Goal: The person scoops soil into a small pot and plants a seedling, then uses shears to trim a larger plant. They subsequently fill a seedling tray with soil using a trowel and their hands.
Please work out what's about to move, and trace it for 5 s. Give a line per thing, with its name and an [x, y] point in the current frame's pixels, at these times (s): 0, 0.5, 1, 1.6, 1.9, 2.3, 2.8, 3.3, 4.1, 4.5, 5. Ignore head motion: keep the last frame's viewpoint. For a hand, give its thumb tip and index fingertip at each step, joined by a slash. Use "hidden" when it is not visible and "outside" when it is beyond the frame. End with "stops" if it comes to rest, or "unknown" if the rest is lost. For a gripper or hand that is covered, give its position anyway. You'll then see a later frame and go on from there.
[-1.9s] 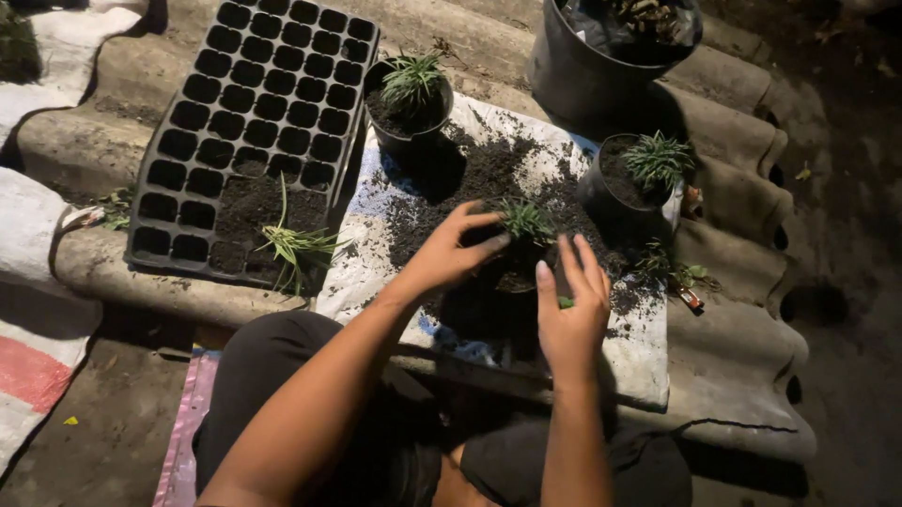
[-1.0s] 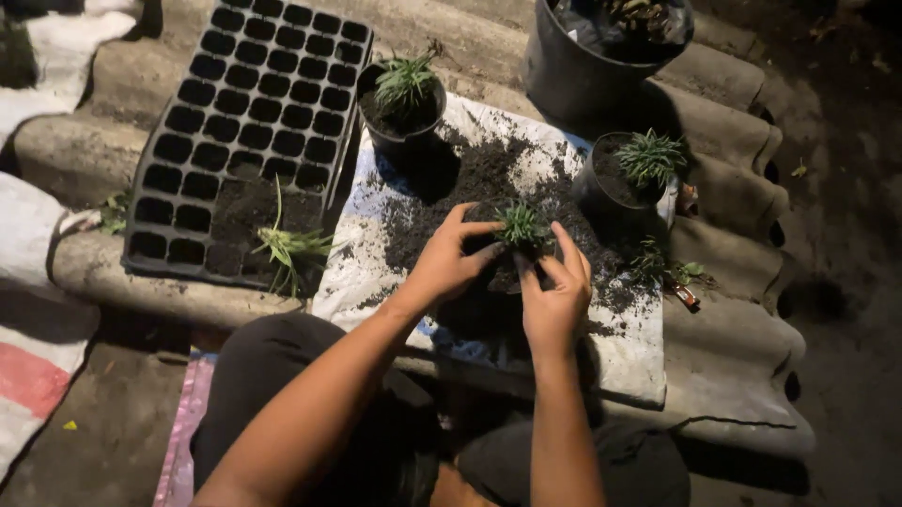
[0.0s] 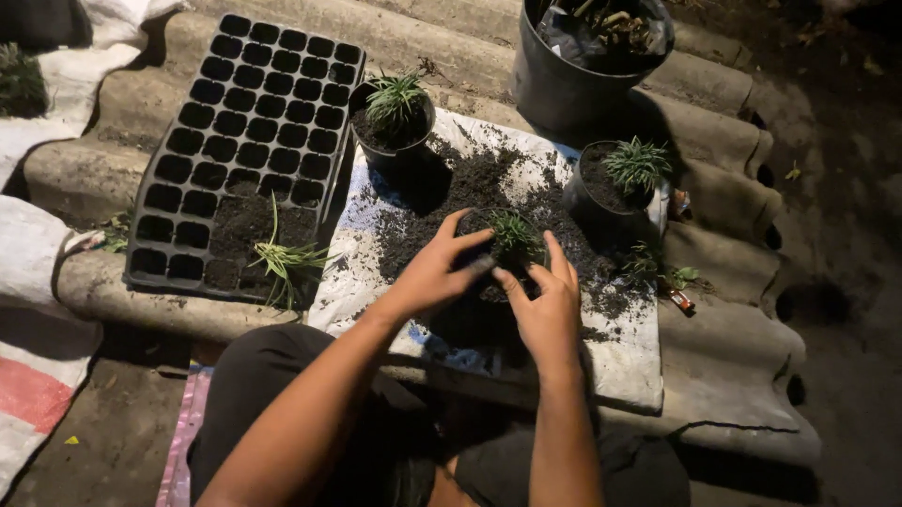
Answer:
left hand: [491, 268]/[499, 233] [481, 262]/[494, 229] [487, 269]/[491, 242] [481, 263]/[488, 243] [484, 254]/[488, 237] [483, 249]/[486, 242] [479, 255]/[487, 242] [486, 252]/[484, 210] [492, 271]/[498, 245] [486, 269]/[491, 221] [493, 272]/[487, 237]
right hand: [497, 274]/[515, 272] [498, 272]/[519, 276] [501, 275]/[515, 281] [505, 275]/[510, 273] [503, 274]/[511, 271] [468, 297]/[502, 272] [482, 291]/[501, 277] [497, 290]/[517, 280] [496, 288]/[514, 277] [503, 280]/[513, 283] [486, 283]/[506, 280]

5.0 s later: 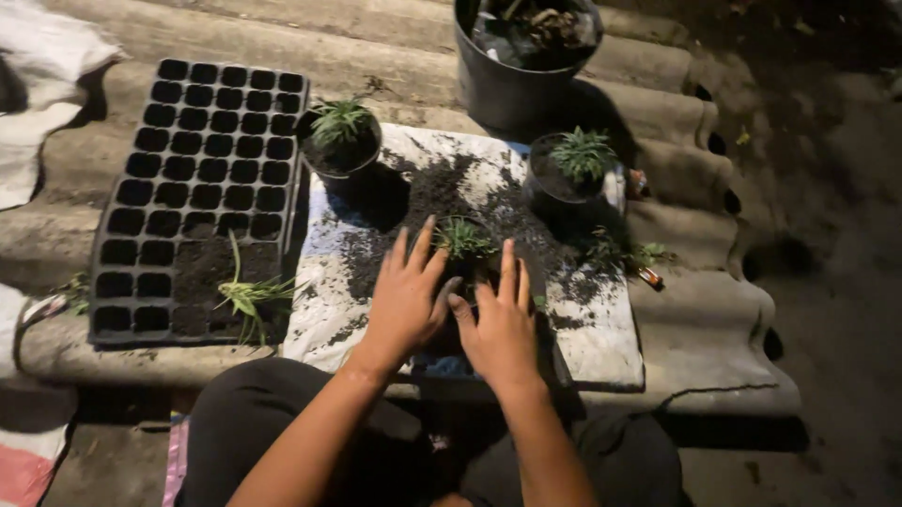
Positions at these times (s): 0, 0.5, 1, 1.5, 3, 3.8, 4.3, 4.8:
small black pot with short dark seedling: [459, 259] [453, 259] [462, 208] [485, 145] [462, 153] stops
green-handled garden trowel: [540, 303] [540, 303] hidden hidden [473, 232] [456, 251] [486, 312] [506, 264]
left hand: [456, 284]/[447, 250] [419, 246]/[414, 225] [418, 233]/[402, 186] [433, 249]/[389, 221] [419, 331]/[377, 239] [416, 303]/[387, 221] [412, 285]/[413, 232] [417, 272]/[410, 220]
right hand: [449, 296]/[472, 290] [468, 286]/[479, 300] [516, 253]/[499, 257] [512, 169]/[507, 174] [484, 263]/[490, 255] [487, 281]/[483, 258] [510, 344]/[503, 357] [523, 303]/[537, 290]

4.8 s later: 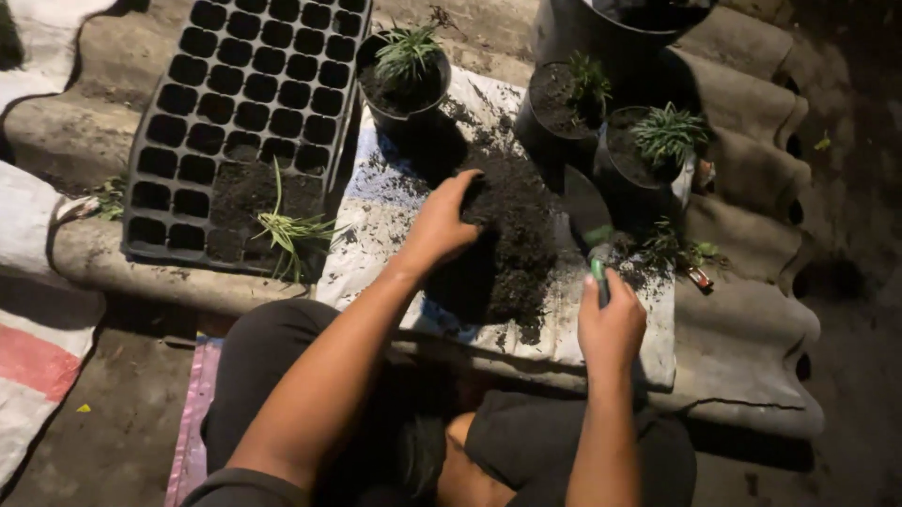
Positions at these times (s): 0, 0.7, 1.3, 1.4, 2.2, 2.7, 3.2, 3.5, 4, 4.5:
green-handled garden trowel: [595, 239] [562, 279] [590, 261] [594, 273] [586, 260] [588, 264] [430, 297] [475, 288] [533, 279] [492, 298]
left hand: [478, 229]/[480, 173] [496, 241]/[474, 177] [500, 236]/[488, 175] [487, 260]/[482, 165] [495, 252]/[501, 183] [455, 211]/[451, 168] [424, 144]/[404, 126] [410, 133]/[381, 128] [423, 134]/[396, 126] [406, 131]/[392, 114]
right hand: [587, 282]/[603, 270] [571, 316]/[567, 317] [590, 303]/[603, 289] [607, 316]/[614, 312] [581, 303]/[593, 294] [587, 303]/[609, 282] [443, 321]/[433, 320] [492, 305]/[473, 301] [554, 295]/[537, 303] [512, 319]/[498, 315]

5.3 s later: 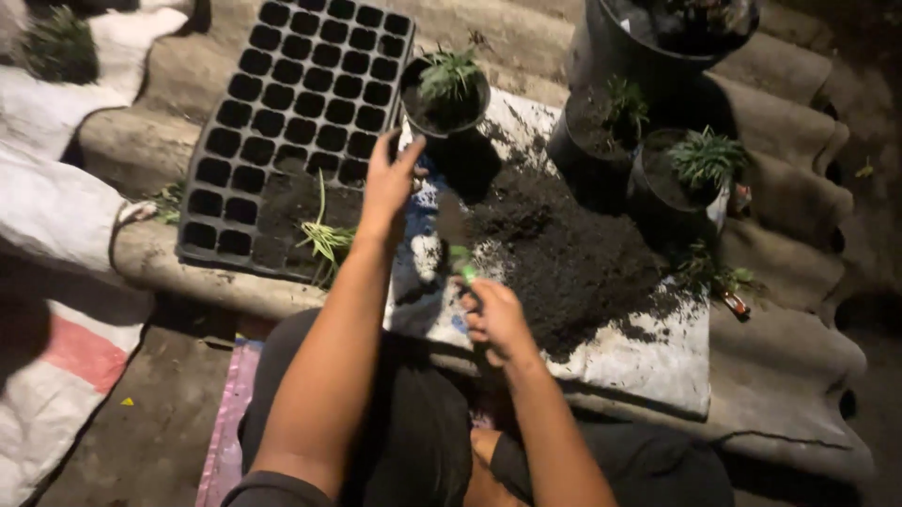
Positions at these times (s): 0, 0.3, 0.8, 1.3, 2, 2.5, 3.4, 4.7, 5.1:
small black pot with spiky light green plant: [445, 96] [445, 96] [441, 103] [437, 52] [392, 18] [408, 29] [433, 63] [438, 79] [449, 86]
green-handled garden trowel: [459, 258] [529, 268] [438, 262] [448, 237] [414, 162] [509, 185] [492, 259] [508, 274] [574, 278]
left hand: [423, 138]/[402, 132] [410, 129]/[391, 127] [428, 129]/[413, 121] [397, 105]/[398, 77] [358, 88]/[345, 66] [373, 90]/[369, 71] [399, 108]/[399, 79] [413, 122]/[417, 97] [420, 120]/[414, 92]
right hand: [475, 279]/[468, 280] [545, 277]/[523, 282] [440, 288]/[429, 289] [450, 245]/[442, 254] [421, 172]/[414, 189] [511, 203]/[496, 195] [503, 278]/[487, 274] [525, 292]/[505, 280] [588, 306]/[564, 286]

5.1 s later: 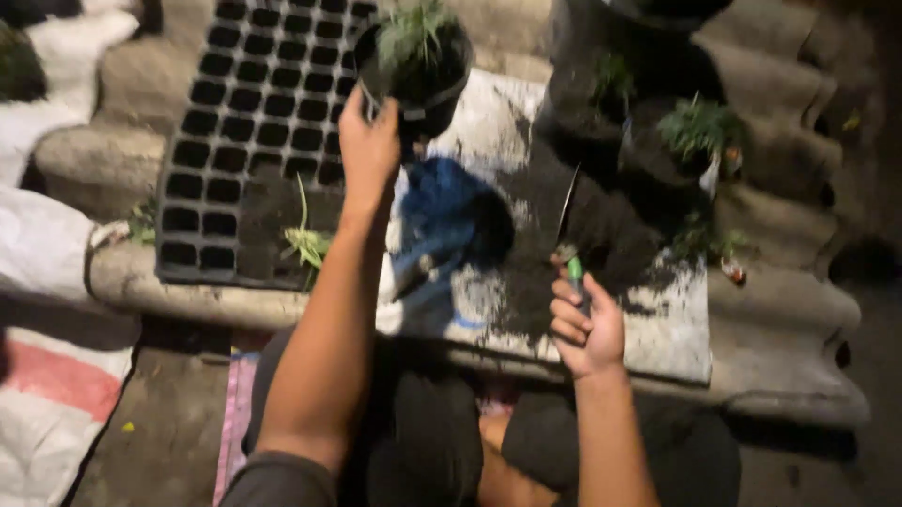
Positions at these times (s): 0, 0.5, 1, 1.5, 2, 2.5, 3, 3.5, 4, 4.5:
small black pot with spiky light green plant: [414, 66] [422, 68] [472, 75] [582, 104] [739, 266] [716, 272] stops
green-handled garden trowel: [569, 252] [499, 283] [530, 294] [527, 305] [493, 272] [535, 309] [518, 294] [522, 294] [523, 290] [529, 295]
black plastic seedling tray: [268, 138] [268, 138] [268, 138] [268, 138] [268, 138] [268, 138] [270, 128] [288, 124] [356, 112] [390, 122]
left hand: [391, 105]/[381, 75] [397, 101]/[389, 78] [445, 113]/[440, 87] [532, 142]/[523, 121] [693, 290]/[670, 244] [623, 276]/[611, 233] [338, 173]/[323, 172] [338, 151]/[331, 158] [393, 149]/[388, 151] [447, 149]/[444, 158]
right hand: [586, 279]/[560, 262] [533, 313]/[516, 312] [581, 315]/[553, 316] [554, 335]/[544, 335] [525, 327]/[511, 329] [544, 320]/[528, 318] [545, 329]/[529, 325] stops

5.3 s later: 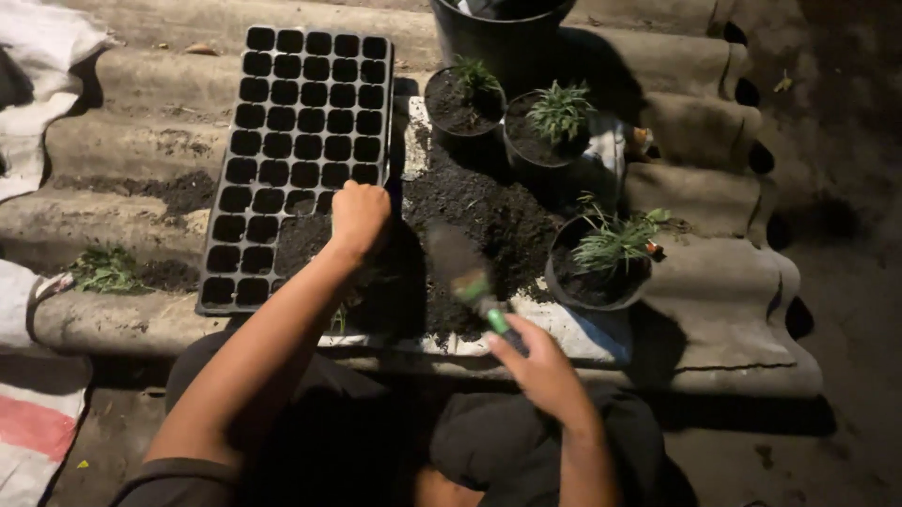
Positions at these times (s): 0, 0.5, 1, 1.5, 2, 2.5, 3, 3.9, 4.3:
small black pot with spiky light green plant: [602, 262] [602, 262] [605, 257] [459, 133] [341, 87] [353, 92] stops
green-handled garden trowel: [472, 287] [470, 224] [490, 255] [512, 294] [501, 272] [513, 269] [551, 309] [536, 275] [568, 275]
left hand: [377, 199]/[371, 209] [530, 240]/[539, 224] [554, 227]/[559, 235] [384, 138]/[394, 129] [302, 98]/[299, 105] [450, 207]/[418, 152] [486, 310]/[460, 222] [486, 243]/[476, 186] [497, 271]/[449, 209]
right hand: [492, 342]/[487, 331] [490, 324]/[497, 325] [503, 317]/[505, 317] [510, 325]/[510, 342] [503, 321]/[497, 314] [527, 314]/[518, 305] [563, 349]/[559, 337] [532, 315]/[542, 300] [572, 317]/[583, 305]

